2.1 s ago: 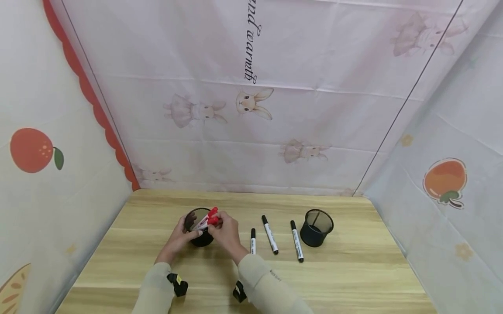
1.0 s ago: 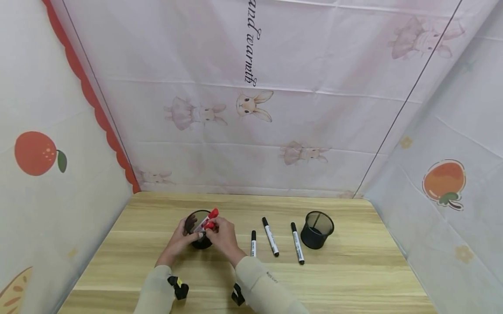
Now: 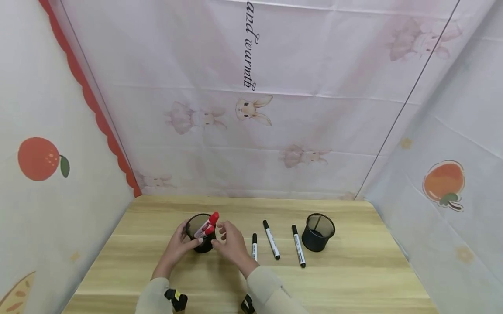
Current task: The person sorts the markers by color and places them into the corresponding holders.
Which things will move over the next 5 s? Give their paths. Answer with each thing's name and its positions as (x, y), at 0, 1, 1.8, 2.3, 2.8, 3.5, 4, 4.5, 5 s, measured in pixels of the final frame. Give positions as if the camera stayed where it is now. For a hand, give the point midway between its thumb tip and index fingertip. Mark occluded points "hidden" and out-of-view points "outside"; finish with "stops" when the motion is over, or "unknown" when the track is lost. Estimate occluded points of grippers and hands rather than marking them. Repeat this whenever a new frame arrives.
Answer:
left hand: (191, 227) (189, 239) (198, 246) (205, 252) (220, 252) (234, 252) (240, 252) (243, 252) (248, 250)
right hand: (212, 231) (241, 239) (260, 238) (270, 241) (282, 244) (297, 244) (305, 244) (318, 244) (325, 237)

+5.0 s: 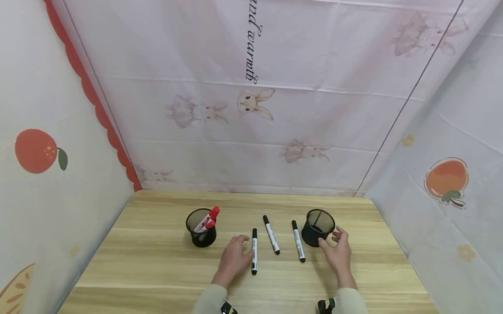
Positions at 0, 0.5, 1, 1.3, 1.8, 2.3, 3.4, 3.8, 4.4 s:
white marker with black cap: (255, 251) (255, 251) (255, 251) (255, 251) (254, 250) (255, 251) (254, 251) (255, 249) (260, 238)
left hand: (248, 245) (249, 241) (251, 242) (250, 240) (252, 238) (251, 242) (253, 242) (253, 237) (256, 230)
right hand: (325, 232) (326, 226) (322, 221) (320, 219) (315, 220) (316, 222) unknown

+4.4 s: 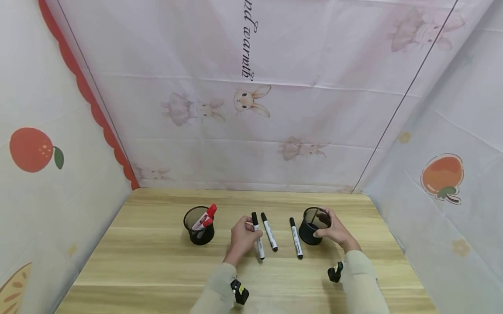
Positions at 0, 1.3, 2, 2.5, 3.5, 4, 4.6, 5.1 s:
white marker with black cap: (258, 235) (276, 222) (282, 218) (288, 214) (299, 214) (304, 218) (308, 221) (311, 224)
left hand: (254, 227) (268, 221) (275, 217) (281, 212) (291, 211) (298, 214) (301, 217) (306, 220)

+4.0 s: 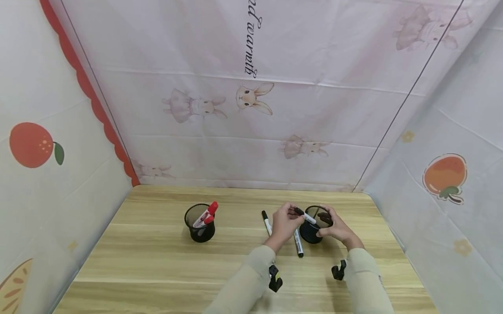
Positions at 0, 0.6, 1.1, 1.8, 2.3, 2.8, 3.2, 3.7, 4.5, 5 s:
white marker with black cap: (306, 216) (309, 220) (312, 223) stops
left hand: (299, 212) (302, 216) (307, 219) (306, 216) (303, 220) (295, 229) (294, 235) (294, 236) (294, 239) (290, 240)

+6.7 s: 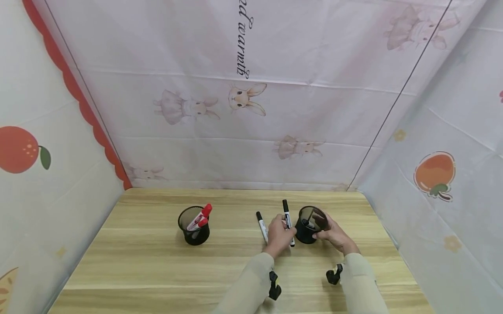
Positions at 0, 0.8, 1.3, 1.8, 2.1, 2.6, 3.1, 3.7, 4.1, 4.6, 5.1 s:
white marker with black cap: (288, 222) (288, 215) (287, 209) (287, 207) (285, 206) (292, 209) (297, 214) (297, 214) (300, 216) (302, 218) (305, 221)
left hand: (287, 224) (286, 217) (286, 211) (286, 209) (283, 206) (289, 206) (293, 209) (291, 209) (294, 210) stops

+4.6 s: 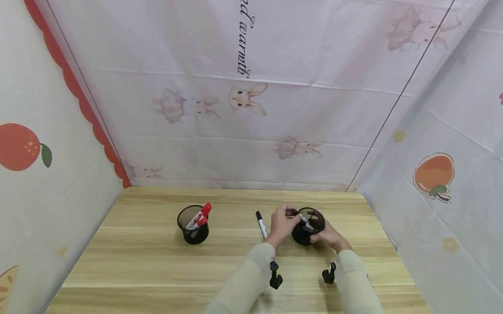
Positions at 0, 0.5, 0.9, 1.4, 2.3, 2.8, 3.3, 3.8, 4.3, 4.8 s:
left hand: (295, 212) (296, 211) (296, 212) (291, 217) (278, 227) (271, 231) (267, 232) (266, 234) (269, 228) (271, 222)

